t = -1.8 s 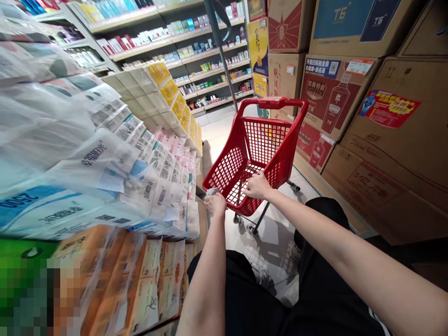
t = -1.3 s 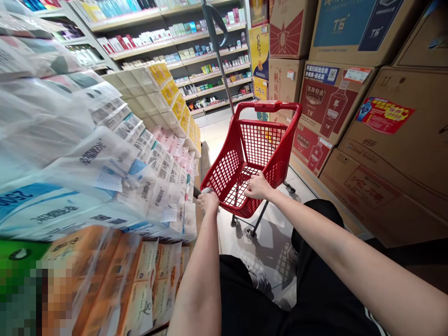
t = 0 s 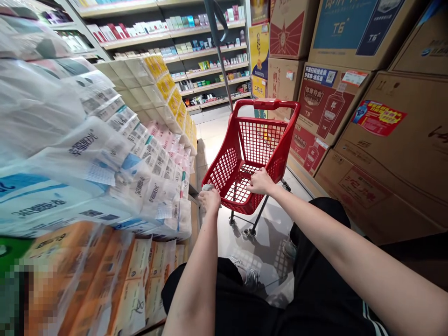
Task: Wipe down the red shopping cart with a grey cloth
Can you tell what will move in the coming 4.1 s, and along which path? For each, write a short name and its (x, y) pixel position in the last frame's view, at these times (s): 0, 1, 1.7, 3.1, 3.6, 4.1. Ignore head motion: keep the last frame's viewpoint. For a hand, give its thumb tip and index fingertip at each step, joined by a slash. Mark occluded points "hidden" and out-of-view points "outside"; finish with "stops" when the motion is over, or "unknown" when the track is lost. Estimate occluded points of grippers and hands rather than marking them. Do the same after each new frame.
grey cloth: (207, 189) (205, 186) (216, 188) (221, 188) (225, 202) (228, 203)
left hand: (211, 191)/(204, 193) (210, 188)/(202, 191) (221, 188)/(213, 191) (226, 187)/(220, 186) (226, 199)/(224, 199) (228, 196)/(227, 197)
right hand: (247, 186)/(253, 187) (240, 193)/(247, 194) (243, 191)/(249, 192) (246, 183)/(252, 184) (244, 185)/(250, 186) (247, 187)/(252, 189)

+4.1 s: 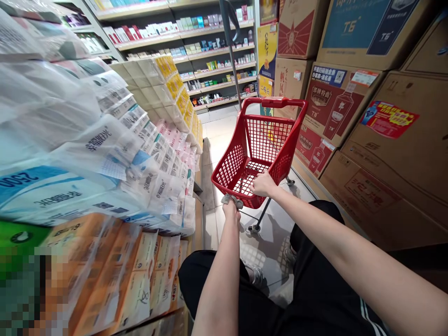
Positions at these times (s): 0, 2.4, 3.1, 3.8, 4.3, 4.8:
grey cloth: (232, 201) (246, 201) (234, 195) (232, 197) (236, 199) (231, 197)
left hand: (231, 194)/(231, 195) (248, 201)/(249, 199) (237, 197)/(237, 192) (236, 200)/(234, 195) stops
right hand: (250, 186)/(256, 188) (257, 180)/(263, 182) (256, 181)/(261, 184) (260, 182)/(265, 184) (262, 181)/(268, 184) (263, 181)/(268, 185)

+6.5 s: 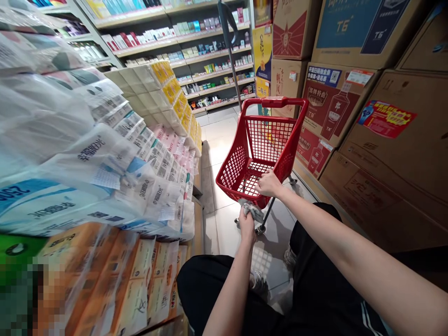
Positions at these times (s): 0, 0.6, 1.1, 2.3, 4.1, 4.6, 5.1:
red shopping cart: (261, 156) (260, 157) (259, 156) (242, 161) (248, 158) stops
grey cloth: (251, 209) (230, 189) (239, 191) (217, 191) (230, 206) (228, 205) hidden
left hand: (250, 208)/(250, 202) (227, 191)/(231, 189) (241, 193)/(240, 190) (221, 191)/(220, 190) (234, 211)/(234, 207) (232, 210)/(231, 205) unknown
right hand: (256, 185)/(262, 187) (256, 187)/(260, 190) (265, 182)/(271, 185) (248, 192)/(253, 198) (253, 192)/(259, 198) stops

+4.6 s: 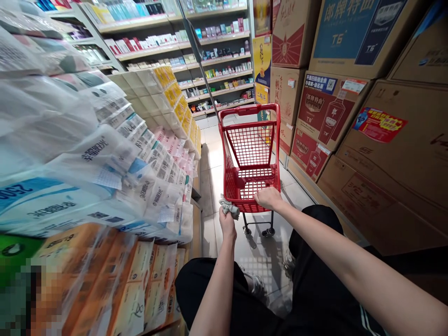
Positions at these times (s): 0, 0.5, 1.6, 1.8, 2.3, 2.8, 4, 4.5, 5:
red shopping cart: (251, 161) (251, 160) (253, 159) (253, 158) (252, 159) (248, 161) (242, 165) stops
grey cloth: (229, 207) hidden (229, 181) (231, 188) (227, 180) (232, 179) (220, 176) (232, 188) (228, 177)
right hand: (256, 194)/(262, 200) (255, 192)/(260, 199) (256, 191)/(260, 198) (261, 189)/(264, 195) (256, 196)/(264, 202) (265, 192)/(273, 197) (252, 205)/(259, 211) (248, 199)/(254, 204) (252, 200)/(259, 206)

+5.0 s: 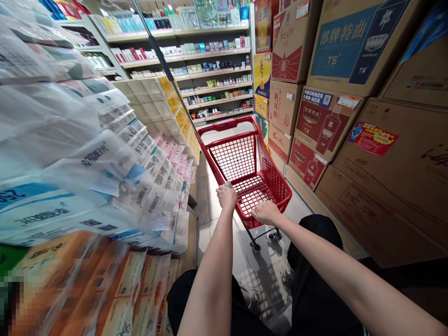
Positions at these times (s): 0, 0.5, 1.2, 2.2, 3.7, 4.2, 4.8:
grey cloth: (228, 185) (237, 200) (240, 188) (231, 193) hidden (238, 195) (248, 198)
left hand: (231, 184)/(224, 187) (245, 201)/(238, 201) (244, 189)/(238, 189) (229, 186)/(229, 186) unknown
right hand: (253, 209)/(259, 215) (257, 207)/(263, 212) (262, 199)/(268, 204) (248, 196)/(256, 207) (256, 197)/(264, 208) stops

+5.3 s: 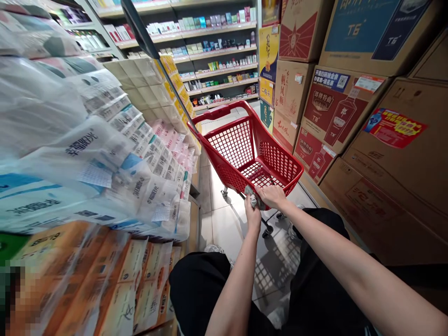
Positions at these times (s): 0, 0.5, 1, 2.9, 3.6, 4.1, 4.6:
grey cloth: (253, 198) (255, 204) (238, 186) (237, 188) (247, 194) (234, 186) (223, 173)
left hand: (255, 200)/(252, 193) (255, 204)/(254, 197) (242, 182)/(241, 179) (239, 187)/(240, 184) (249, 195)/(247, 187) (243, 189)/(239, 181) (228, 169)/(227, 166)
right hand: (255, 188)/(263, 198) (256, 189)/(263, 199) (255, 193)/(265, 201) (247, 182)/(251, 189) (249, 181)/(252, 188) (246, 182)/(249, 188) (248, 181)/(248, 187)

